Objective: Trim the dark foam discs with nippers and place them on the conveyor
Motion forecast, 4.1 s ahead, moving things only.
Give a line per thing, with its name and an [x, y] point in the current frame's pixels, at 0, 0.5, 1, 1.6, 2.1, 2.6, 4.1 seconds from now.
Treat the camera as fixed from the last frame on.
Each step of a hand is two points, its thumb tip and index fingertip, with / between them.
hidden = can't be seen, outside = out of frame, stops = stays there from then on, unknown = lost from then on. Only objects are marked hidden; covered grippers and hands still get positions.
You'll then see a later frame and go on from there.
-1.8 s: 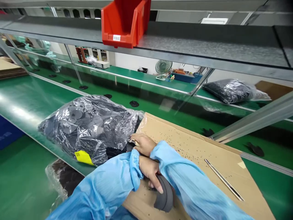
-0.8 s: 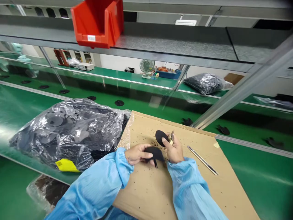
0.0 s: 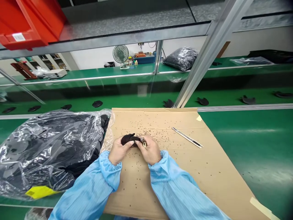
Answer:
metal nippers: [144, 142] [144, 141] [143, 141] [140, 146] [139, 147] [138, 147] [140, 145]
black curved plastic part: [128, 139] [127, 141] [128, 139] [130, 140] [130, 141] [130, 141] [134, 145]
left hand: [133, 142]/[133, 137] [132, 144]/[133, 140] [130, 137]/[131, 135] [130, 139]/[133, 139] [130, 139]/[133, 142] [129, 139]/[132, 142] [129, 138]/[142, 143]
right hand: [137, 141]/[137, 140] [135, 144]/[137, 138] [135, 142]/[135, 139] [135, 144]/[132, 142] [135, 145]/[131, 143] [135, 143]/[131, 142] [134, 141]/[134, 142]

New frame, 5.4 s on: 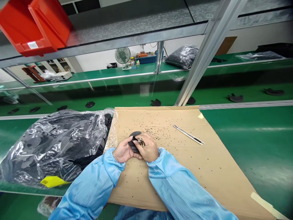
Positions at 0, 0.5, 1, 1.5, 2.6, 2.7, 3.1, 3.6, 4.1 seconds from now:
metal nippers: [141, 142] [141, 143] [141, 143] [141, 142] [142, 141] [143, 140] [146, 138] [147, 139] [151, 136]
black curved plastic part: [135, 142] [134, 142] [134, 142] [134, 137] [134, 137] [132, 135] [125, 125] [119, 112] [114, 102]
dark foam disc: [136, 140] [135, 140] [135, 140] [134, 136] [134, 137] [133, 134] [127, 126] [120, 113] [114, 102]
black curved plastic part: [156, 103] [156, 103] [156, 103] [156, 103] [156, 103] [156, 103] [156, 103] [156, 103] [159, 88]
left hand: [133, 137]/[142, 144] [133, 137]/[142, 143] [134, 137]/[143, 141] [135, 140]/[137, 130] [137, 141]/[136, 130] unknown
right hand: [135, 140]/[135, 139] [135, 140]/[135, 139] [136, 140]/[135, 139] [138, 140]/[135, 138] [139, 139]/[136, 138] [139, 139]/[137, 138] [141, 137]/[140, 134] [143, 135]/[141, 135] [146, 132]/[151, 129]

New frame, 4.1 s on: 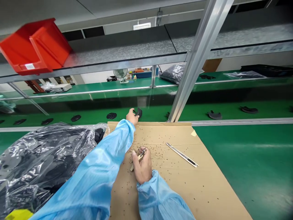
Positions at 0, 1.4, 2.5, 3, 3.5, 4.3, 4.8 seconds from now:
metal nippers: [140, 156] [130, 158] [132, 156] [134, 155] [130, 157] [128, 160] [127, 160]
black curved plastic part: [139, 113] [115, 152] [114, 151] [114, 151] [116, 152] [121, 154] [121, 154]
left hand: [139, 117]/[134, 110] [115, 150]/[119, 153] [115, 149]/[121, 149] [115, 148]/[121, 148] [121, 154]/[120, 150] [120, 157]/[123, 150] [120, 158]/[123, 151]
right hand: [135, 152]/[141, 148] [128, 159]/[127, 150] [130, 158]/[127, 151] [131, 156]/[129, 150] [130, 158]/[129, 150] [131, 164]/[130, 153] [132, 164]/[129, 157]

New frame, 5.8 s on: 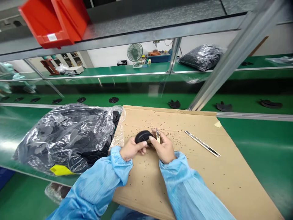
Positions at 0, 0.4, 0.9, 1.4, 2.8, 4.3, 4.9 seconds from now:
metal nippers: [158, 136] [146, 146] [119, 120] [124, 115] [158, 142] [154, 144] [152, 145]
black curved plastic part: [143, 137] [142, 141] [140, 139] [139, 137] [138, 141] [140, 140] [138, 144]
dark foam disc: hidden hidden hidden [123, 119] [145, 142] [140, 140] [139, 144]
left hand: [147, 142]/[146, 143] [140, 133]/[142, 134] unknown
right hand: [151, 137]/[151, 131] [145, 145]/[142, 144] [121, 125]/[119, 123] [121, 117]/[122, 117] [144, 143]/[148, 138] [145, 140]/[146, 141] [144, 141]/[144, 140]

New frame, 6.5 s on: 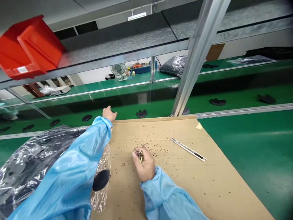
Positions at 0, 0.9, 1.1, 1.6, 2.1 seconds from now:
metal nippers: [140, 156] [144, 150] [136, 155] [130, 157] [130, 158]
black curved plastic part: [116, 135] [106, 116] stops
dark foam disc: [117, 135] [106, 116] stops
black curved plastic part: [141, 114] [125, 128] [112, 153] [111, 156] [110, 156]
left hand: [117, 113]/[111, 107] [125, 123]/[124, 121] [114, 141]/[116, 138] [118, 153]/[117, 142] [117, 153]/[116, 142]
right hand: [134, 153]/[135, 151] [138, 150]/[143, 139] [132, 156]/[134, 143] [128, 159]/[128, 149] [131, 160]/[127, 152]

